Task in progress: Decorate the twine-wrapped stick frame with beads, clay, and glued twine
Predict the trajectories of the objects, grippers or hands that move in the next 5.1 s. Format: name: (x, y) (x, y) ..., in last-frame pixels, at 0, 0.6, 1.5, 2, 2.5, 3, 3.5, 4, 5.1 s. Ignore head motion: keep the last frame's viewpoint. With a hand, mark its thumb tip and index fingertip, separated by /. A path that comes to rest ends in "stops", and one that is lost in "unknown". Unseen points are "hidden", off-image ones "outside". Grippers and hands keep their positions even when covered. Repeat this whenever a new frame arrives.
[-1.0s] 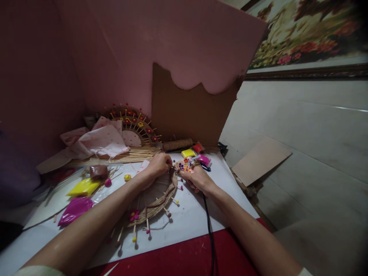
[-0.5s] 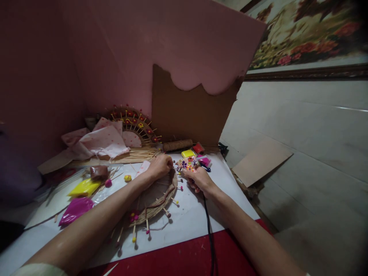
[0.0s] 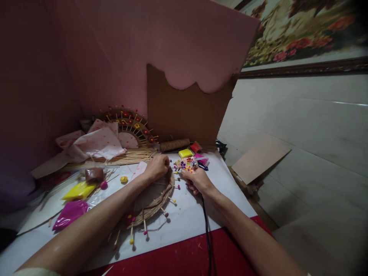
floral hot glue gun: hidden (190, 163) (191, 164) (194, 163) (194, 164) (198, 163) (218, 164) (205, 186) (206, 191)
twine-wrapped stick frame: (151, 195) (151, 192) (151, 192) (150, 192) (150, 192) (150, 192) (154, 186) (151, 187) (149, 189)
left hand: (166, 166)/(168, 166) (164, 165)/(170, 164) (164, 169)/(171, 171) (160, 166)/(170, 165) (164, 170)/(171, 171) (158, 167)/(167, 166) (149, 187)/(157, 186) (134, 190)/(143, 188) (111, 176)/(114, 184)

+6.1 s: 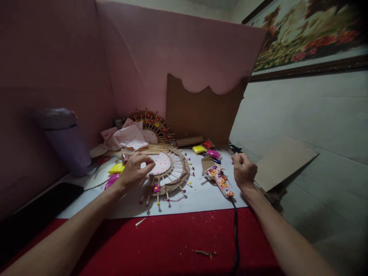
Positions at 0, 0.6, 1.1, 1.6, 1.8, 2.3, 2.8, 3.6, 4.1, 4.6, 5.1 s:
left hand: (152, 164)/(153, 168) (159, 184)/(156, 184) (165, 182)/(162, 187) (171, 188)/(163, 189) (166, 187)/(163, 191) (165, 185)/(163, 189) (165, 186)/(162, 189) (164, 185)/(164, 188) (164, 188)/(164, 189) (162, 182)/(163, 187) (161, 182)/(162, 187)
right hand: (236, 155)/(233, 161) (173, 186)/(168, 183) (177, 192)/(169, 189) (180, 188)/(172, 184) (181, 187)/(173, 184) (175, 190)/(170, 183) (173, 191)/(167, 188) (174, 191)/(167, 186) (174, 191)/(167, 188) (176, 187)/(171, 182) (214, 177)/(223, 173)

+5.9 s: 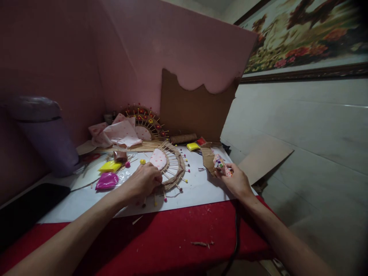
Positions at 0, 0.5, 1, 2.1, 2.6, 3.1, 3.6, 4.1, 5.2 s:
floral hot glue gun: (220, 165) (228, 156) (197, 179) (178, 187) stops
small cardboard scrap: (208, 159) (201, 170) stops
right hand: (216, 171)/(222, 167) (222, 160)/(225, 166) (197, 186)/(194, 196) (173, 193)/(180, 203) (171, 193)/(180, 205) (169, 192)/(181, 203) (172, 192)/(186, 203) stops

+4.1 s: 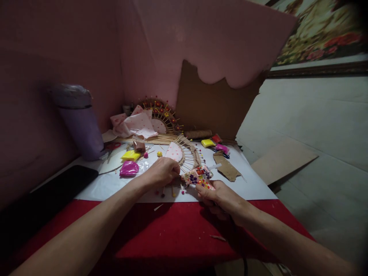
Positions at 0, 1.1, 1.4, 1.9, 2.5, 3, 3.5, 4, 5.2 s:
floral hot glue gun: (198, 179) (198, 178) (204, 173) (236, 163) (236, 172) (236, 180) stops
left hand: (175, 175)/(178, 178) (175, 175)/(177, 179) (176, 175)/(177, 178) (175, 175)/(176, 179) (175, 176)/(176, 179) (174, 177)/(176, 179) (177, 175)/(177, 180) (174, 173)/(179, 176) (172, 168)/(178, 170)
right hand: (193, 184)/(204, 196) (192, 183)/(205, 195) (202, 177)/(203, 188) (232, 167)/(236, 176) (220, 178)/(214, 171) (194, 179)/(183, 177) (191, 182)/(181, 180) (190, 181)/(181, 181) (193, 179)/(181, 179)

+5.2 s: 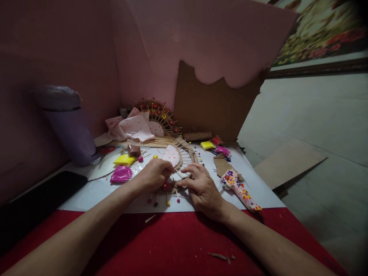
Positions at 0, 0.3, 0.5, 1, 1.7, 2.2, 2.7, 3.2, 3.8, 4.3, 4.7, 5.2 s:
left hand: (168, 173)/(174, 175) (168, 174)/(174, 176) (168, 174)/(175, 176) (169, 174)/(176, 176) (171, 172)/(175, 174) (178, 164)/(170, 165) (168, 151)/(163, 163) (160, 155)/(161, 162) (163, 169)/(165, 174) (144, 150)/(148, 148) (142, 144)/(144, 152) (146, 150)/(152, 149)
right hand: (190, 185)/(177, 186) (190, 185)/(176, 185) (189, 185)/(176, 187) (187, 186)/(173, 184) (187, 181)/(174, 178) (191, 176)/(196, 180) (194, 164)/(192, 170) (201, 165)/(203, 179) (198, 166)/(197, 176) (200, 165)/(197, 171) (201, 164)/(202, 177) (202, 165)/(202, 176)

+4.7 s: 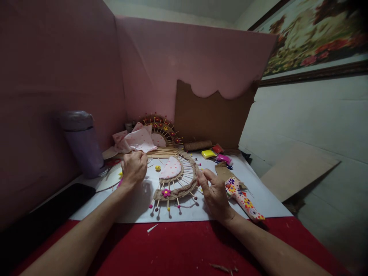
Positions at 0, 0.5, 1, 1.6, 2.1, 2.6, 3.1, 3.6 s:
left hand: (145, 156)/(147, 163) (149, 161)/(154, 159) (159, 161)/(156, 168) (158, 159)/(155, 169) (156, 164)/(157, 163) stops
right hand: (199, 173)/(201, 185) (200, 173)/(201, 184) (196, 174)/(200, 181) (196, 175)/(198, 182) (189, 186)/(181, 180) (188, 185)/(182, 181) (190, 183)/(183, 178) (196, 174)/(192, 170)

